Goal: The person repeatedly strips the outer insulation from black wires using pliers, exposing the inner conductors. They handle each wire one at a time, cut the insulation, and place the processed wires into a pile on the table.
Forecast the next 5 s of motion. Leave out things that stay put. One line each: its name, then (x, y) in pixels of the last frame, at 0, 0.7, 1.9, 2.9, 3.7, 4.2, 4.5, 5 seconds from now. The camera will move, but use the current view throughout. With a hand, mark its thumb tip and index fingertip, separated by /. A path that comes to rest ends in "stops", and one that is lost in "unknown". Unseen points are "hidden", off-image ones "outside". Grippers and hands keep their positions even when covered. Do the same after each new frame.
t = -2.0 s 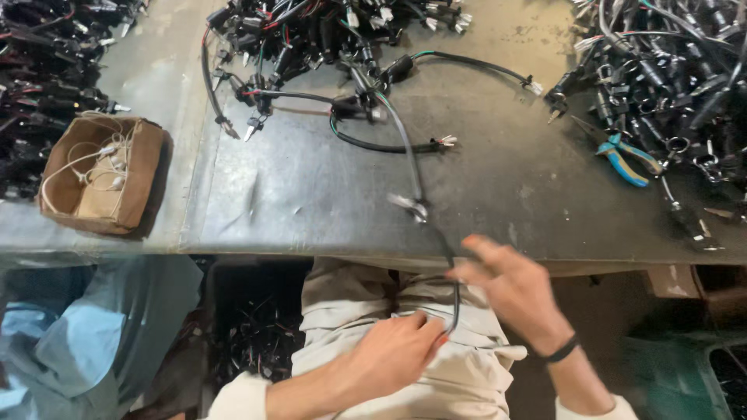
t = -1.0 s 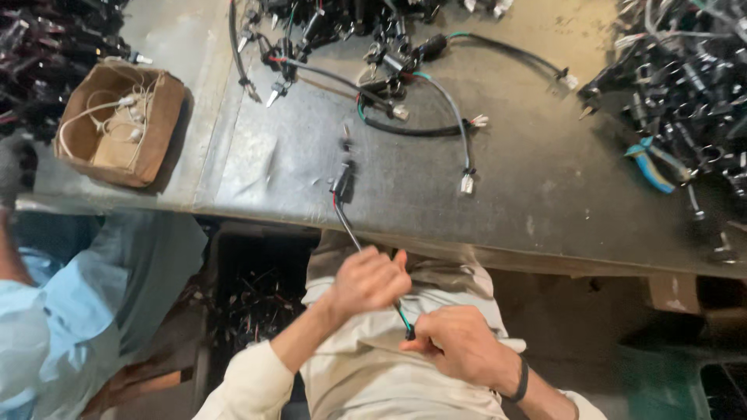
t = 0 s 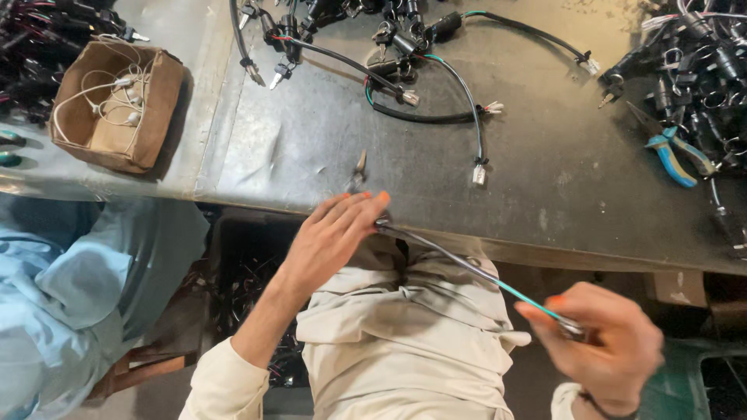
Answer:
blue and yellow pliers: (665, 142) (665, 142) (665, 142) (633, 175) (440, 283) (447, 294) (449, 293) (440, 299)
black wire with key switch: (438, 250) (494, 272) (495, 226) (487, 219) (469, 235) (460, 232) (459, 224) (451, 221)
left hand: (369, 231)/(378, 199) (415, 308)/(423, 299) (438, 268)/(447, 256) (429, 281)/(417, 254) (413, 280)/(407, 262) (416, 282)/(406, 265) (416, 276)/(407, 257) (413, 279)/(401, 259)
right hand: (530, 315)/(564, 306) (439, 294)/(430, 286) (455, 279)/(451, 272) (634, 197)/(656, 193) (448, 303)/(451, 279) (441, 299)/(438, 275) (442, 296)/(446, 279) (432, 303)/(437, 286)

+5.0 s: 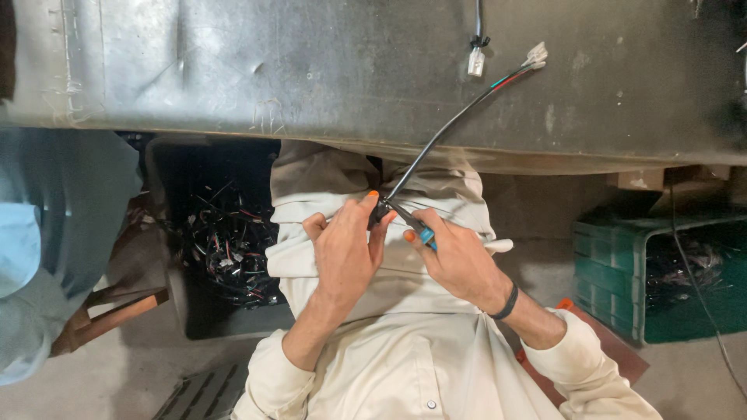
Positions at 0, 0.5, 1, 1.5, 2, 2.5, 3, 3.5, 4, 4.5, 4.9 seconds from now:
blue and yellow pliers: (420, 230) (426, 233) (435, 239) (432, 233) (511, 213) outside stops
black wire with key switch: (434, 140) (453, 143) (471, 178) (446, 187) (502, 118) hidden hidden hidden hidden hidden hidden
black wire with key switch: outside outside outside outside outside outside outside (421, 126) (367, 126) (508, 173) (543, 195)
left hand: (390, 216)/(373, 195) (395, 223)/(381, 200) (408, 249)/(395, 221) (403, 248)/(387, 226) (465, 184)/(447, 158) outside outside (315, 118)/(338, 83) (428, 193)/(444, 173) (383, 153)/(376, 109) (431, 239)/(445, 231)
right hand: (412, 238)/(417, 218) (418, 239)/(421, 214) (422, 235)/(424, 217) (425, 244)/(429, 221) (502, 213)/(503, 188) (596, 94)/(640, 63) (559, 115)/(612, 92) (527, 163)/(518, 137) (445, 213)/(459, 211) (577, 248)/(609, 225) (465, 213)/(456, 204)

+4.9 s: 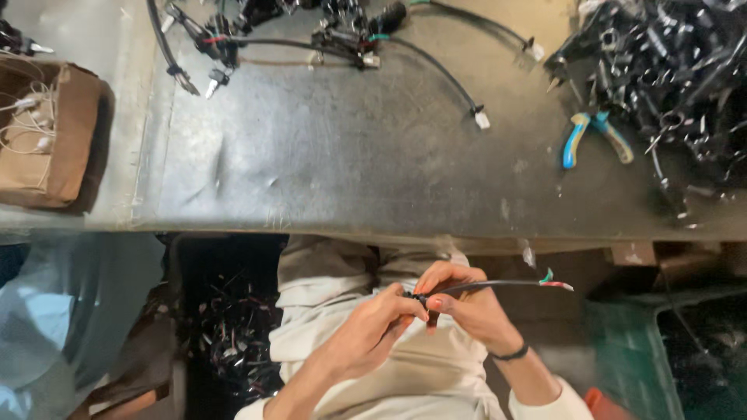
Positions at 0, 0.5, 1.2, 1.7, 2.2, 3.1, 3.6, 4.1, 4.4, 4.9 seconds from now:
blue and yellow pliers: (589, 125) (589, 125) (589, 125) (589, 125) (554, 174) (417, 294) (410, 304) (405, 306) (409, 310) (424, 321)
black wire with key switch: (484, 283) (494, 350) (479, 232) (465, 290) (394, 212) (427, 254) (410, 239) (409, 231) (413, 231) (437, 293)
left hand: (410, 324)/(420, 316) (400, 328)/(396, 307) (403, 279)/(403, 266) (410, 300)/(422, 268) (369, 284)/(345, 259) (385, 317)/(377, 294) (379, 298)/(362, 280) (374, 297)/(357, 278) (380, 303)/(364, 281) (393, 354)/(381, 328)
right hand: (434, 299)/(429, 292) (423, 336)/(422, 316) (420, 294)/(412, 284) (430, 295)/(427, 289) (550, 193)/(565, 196) (408, 291)/(413, 273) (401, 311)/(403, 286) (399, 315)/(405, 299) (401, 316)/(407, 299) (409, 319)/(413, 311)

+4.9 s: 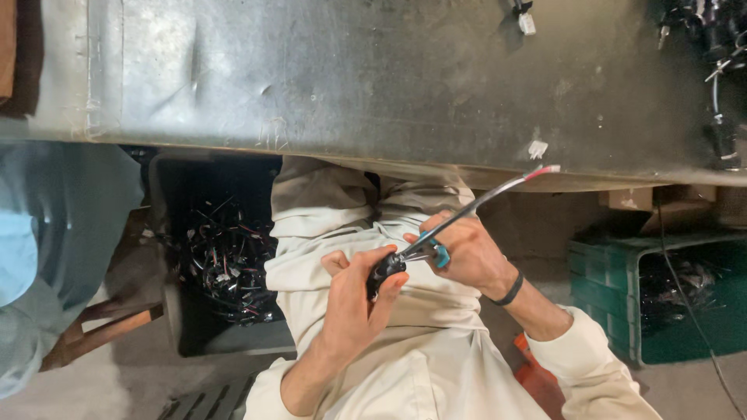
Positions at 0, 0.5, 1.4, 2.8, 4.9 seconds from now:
blue and yellow pliers: (432, 247) (471, 220) (643, 75) stops
black wire with key switch: (458, 216) (437, 145) hidden hidden hidden
black wire with key switch: hidden hidden outside (356, 204) (611, 267)
left hand: (401, 278)/(388, 251) (401, 206)/(385, 185) outside (376, 163)/(361, 203) unknown
right hand: (414, 245)/(420, 237) (475, 235)/(471, 207) (593, 113)/(648, 93) (420, 307)/(432, 305) (436, 261)/(426, 247)

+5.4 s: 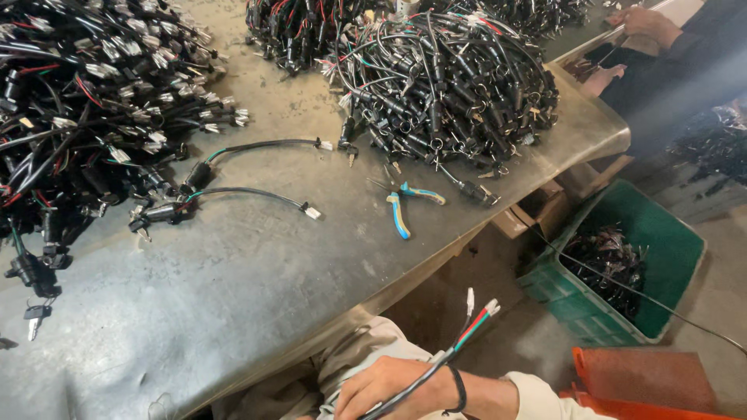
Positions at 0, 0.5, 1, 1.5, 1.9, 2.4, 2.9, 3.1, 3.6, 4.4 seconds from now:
blue and yellow pliers: (402, 197) (402, 197) (402, 197) (402, 197) (402, 197) (405, 310) (347, 379) (350, 389) (358, 381) (338, 398)
black wire with key switch: (414, 385) (427, 405) (370, 326) (388, 346) (376, 341) (291, 306) (346, 312) (352, 318) (340, 308) (305, 328)
right hand: outside outside outside/(337, 405) outside/(359, 419) (354, 399)/(344, 387) (412, 325)/(407, 319) (359, 391)/(339, 370) (360, 394)/(316, 389) (360, 379)/(331, 371) (341, 411)/(327, 385)

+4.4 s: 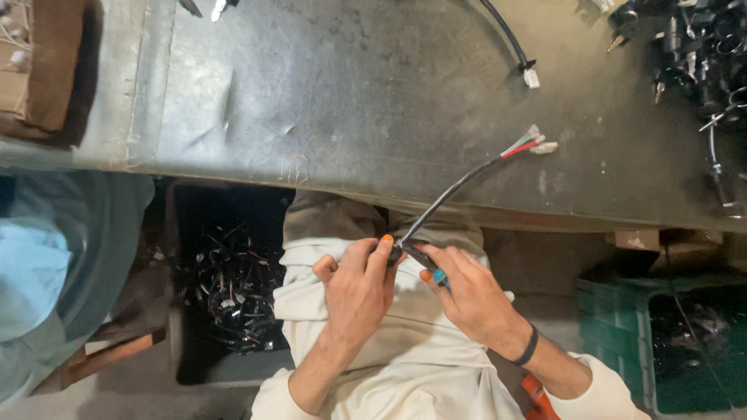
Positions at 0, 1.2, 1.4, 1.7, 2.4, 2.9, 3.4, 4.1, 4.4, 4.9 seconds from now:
blue and yellow pliers: (432, 270) (443, 273) (528, 220) (654, 87) stops
black wire with key switch: (449, 192) (450, 193) (533, 122) hidden hidden hidden hidden hidden hidden hidden
black wire with key switch: (496, 16) (496, 16) (496, 16) (496, 16) (526, 241) (368, 229) (367, 233) (413, 221) (430, 205) (532, 254)
left hand: (398, 259)/(386, 239) (410, 266)/(394, 246) (480, 201)/(464, 178) (560, 35)/outside (445, 289)/(440, 274) (430, 262)/(430, 260) (403, 226)/(379, 250) (343, 181)/(349, 162) (326, 170)/(324, 134) (419, 252)/(422, 238)
right hand: (426, 280)/(427, 252) (443, 288)/(437, 260) (526, 227)/(530, 206) (576, 153)/(630, 121) (550, 198)/(538, 184) (436, 286)/(439, 286) (415, 326)/(419, 318) (461, 261)/(496, 273) (494, 279)/(534, 293) (450, 263)/(454, 249)

